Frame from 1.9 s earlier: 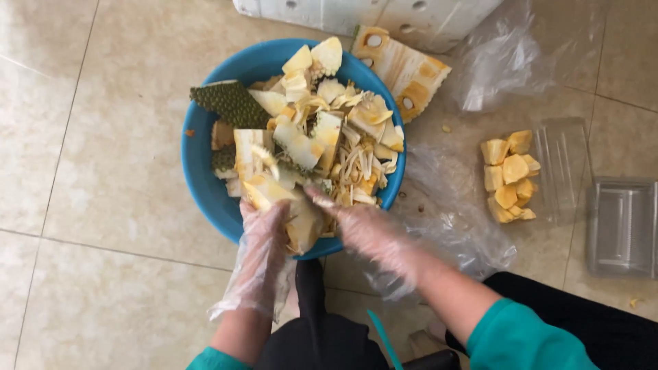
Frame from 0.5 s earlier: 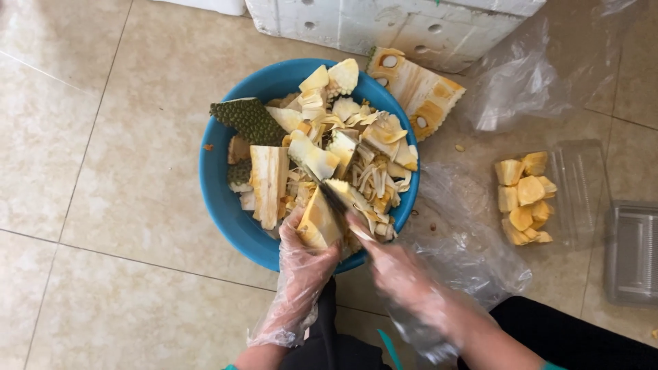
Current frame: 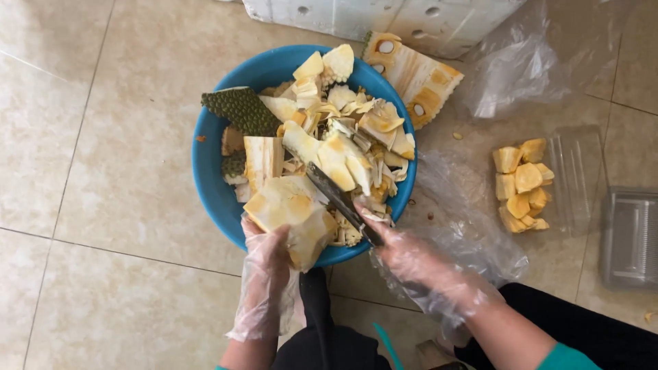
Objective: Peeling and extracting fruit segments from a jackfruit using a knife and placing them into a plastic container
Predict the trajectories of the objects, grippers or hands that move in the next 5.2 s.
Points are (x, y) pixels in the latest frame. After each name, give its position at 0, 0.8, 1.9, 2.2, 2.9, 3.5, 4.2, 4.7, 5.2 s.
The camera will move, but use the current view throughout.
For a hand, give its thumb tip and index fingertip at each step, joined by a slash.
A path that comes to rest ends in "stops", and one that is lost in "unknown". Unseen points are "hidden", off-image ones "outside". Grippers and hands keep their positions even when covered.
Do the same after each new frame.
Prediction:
cleaver with wooden handle: (344, 206) (327, 198) (335, 204) (337, 198) (315, 168) (352, 184) (327, 186) (392, 216) (362, 214)
large peeled jackfruit chunk: (292, 218) (286, 219) (277, 220) (272, 217) (271, 208) (279, 221) (287, 249) (274, 212) (260, 200)
left hand: (285, 229)/(266, 206) (272, 219)/(273, 202) (255, 222)/(279, 180) (243, 227)/(266, 185) (243, 234)/(259, 185) (250, 229)/(276, 194) (256, 235)/(288, 212) (241, 207)/(266, 182) (223, 193)/(248, 169)
right hand: (383, 255)/(358, 205) (376, 257)/(338, 211) (372, 263)/(352, 215) (383, 257)/(384, 255) (358, 226)/(340, 199) (404, 239)/(385, 207) (368, 236)/(346, 200) (402, 251)/(392, 219) (423, 260)/(413, 239)

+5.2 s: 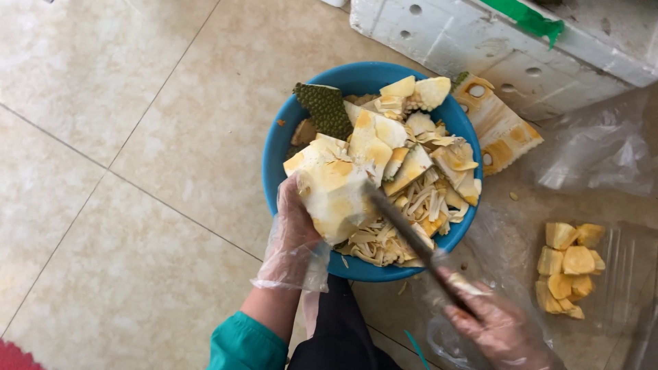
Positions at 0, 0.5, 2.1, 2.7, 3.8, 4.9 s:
cleaver with wooden handle: (411, 238) (395, 254) (402, 220) (438, 207) (471, 220) (443, 190)
large peeled jackfruit chunk: (331, 193) (341, 183) (355, 186) (348, 194) (299, 140) (296, 121)
left hand: (304, 175)/(326, 160) (303, 163)/(335, 146) (337, 188)/(338, 153) (331, 202)/(325, 159) (314, 162)/(291, 128) (302, 134)/(297, 105)
right hand: (465, 303)/(457, 279) (450, 304)/(436, 291) (438, 297)/(442, 268) (473, 266)/(462, 250) (495, 255)/(484, 280) (445, 247)/(463, 212)

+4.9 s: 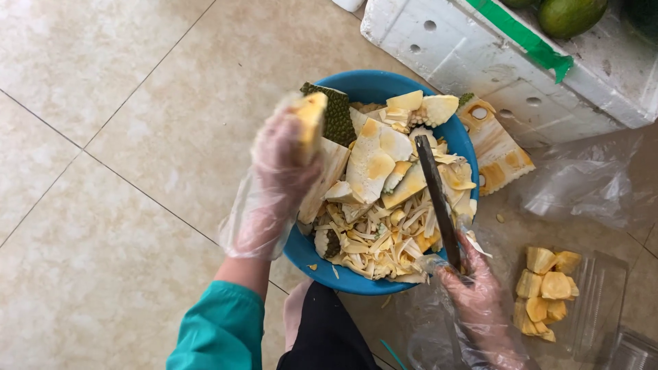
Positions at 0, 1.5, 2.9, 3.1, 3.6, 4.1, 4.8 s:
cleaver with wooden handle: (442, 211) (423, 195) (423, 188) stops
large peeled jackfruit chunk: (306, 125) (318, 170) stops
yellow jackfruit pod: hidden (376, 213) (405, 223) (397, 215) (407, 219) (432, 231) (422, 226)
left hand: (310, 140)/(310, 109) (373, 224)/(365, 205) (405, 234)/(407, 208) (397, 219)/(404, 200) (406, 229)/(400, 201) (450, 262)/(444, 195) (438, 243)/(430, 212)
right hand: (441, 269)/(461, 234) (424, 235)/(443, 200) (437, 234)/(437, 223) (427, 240)/(429, 232) (433, 230)/(433, 219) (461, 220)/(464, 232) (451, 224)/(453, 222)

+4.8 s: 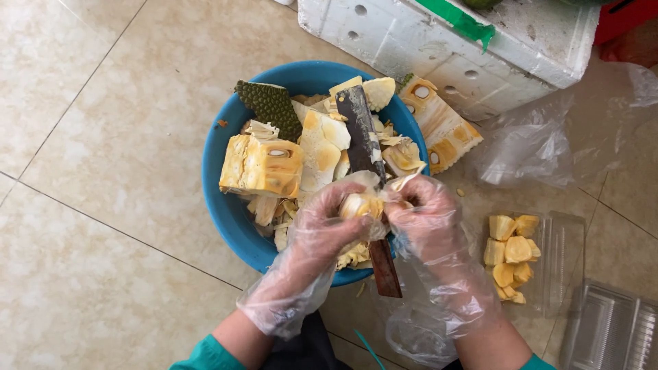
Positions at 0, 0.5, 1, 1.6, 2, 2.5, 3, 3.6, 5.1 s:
yellow jackfruit pod: (361, 208) (342, 199) (346, 192) (350, 194) (350, 199) (342, 219) (329, 230) (330, 232) (340, 234)
left hand: (374, 223)/(366, 193) (332, 195)/(349, 175) (316, 190)/(340, 177) (338, 192)/(354, 189) (337, 206)/(344, 189) (337, 229)/(346, 199) (330, 240)/(335, 213) (330, 245)/(335, 218) (323, 228)/(332, 217)
right hand: (391, 202)/(392, 200) (394, 204)/(399, 191) (384, 218)/(393, 192) (374, 203)/(378, 186) (371, 213)/(365, 187) (356, 226)/(361, 197) (347, 233)/(348, 207) (343, 228)/(345, 208) (365, 233)/(361, 219)

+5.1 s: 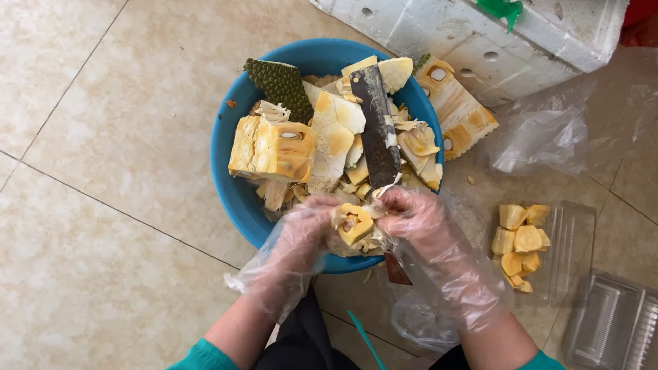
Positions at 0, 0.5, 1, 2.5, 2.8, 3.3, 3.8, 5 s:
yellow jackfruit pod: (354, 223) (359, 223) (356, 216) (343, 211) (349, 223) (343, 217) (351, 224) (350, 215)
left hand: (337, 216)/(346, 205) (368, 240)/(379, 211) (367, 234)/(356, 202) (357, 208)/(350, 195) (349, 224)/(357, 205) (343, 230)/(347, 203) (360, 254)/(350, 186) (358, 240)/(352, 177)
right hand: (380, 222)/(376, 208) (379, 225)/(370, 214) (382, 218)/(384, 204) (367, 210)/(359, 202) (380, 199)/(373, 198) (383, 214)/(379, 181) (371, 221)/(369, 214) (389, 192)/(388, 184)

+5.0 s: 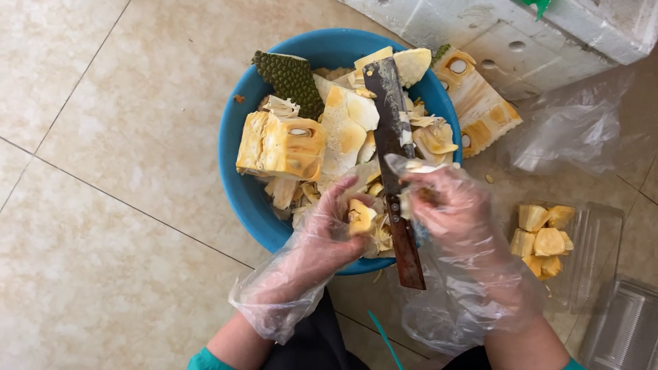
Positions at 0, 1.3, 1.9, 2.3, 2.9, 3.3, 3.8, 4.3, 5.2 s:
yellow jackfruit pod: (360, 217) (374, 229) (362, 221) (372, 225) (366, 236) (363, 225) (359, 229) (360, 227) (363, 235)
left hand: (368, 243)/(363, 177) (389, 266)/(383, 210) (373, 239)/(365, 197) (374, 246)/(372, 210) (366, 244)/(355, 184) (374, 244)/(359, 169) (378, 236)/(366, 170) (364, 248)/(352, 187) (359, 249)/(354, 192)
right hand: (402, 194)/(401, 186) (408, 222)/(405, 213) (406, 206)/(403, 206) (391, 204)/(392, 210) (380, 232)/(365, 216) (370, 232)/(370, 208) (373, 222)/(365, 218) (376, 234)/(355, 204) (368, 243)/(363, 230)

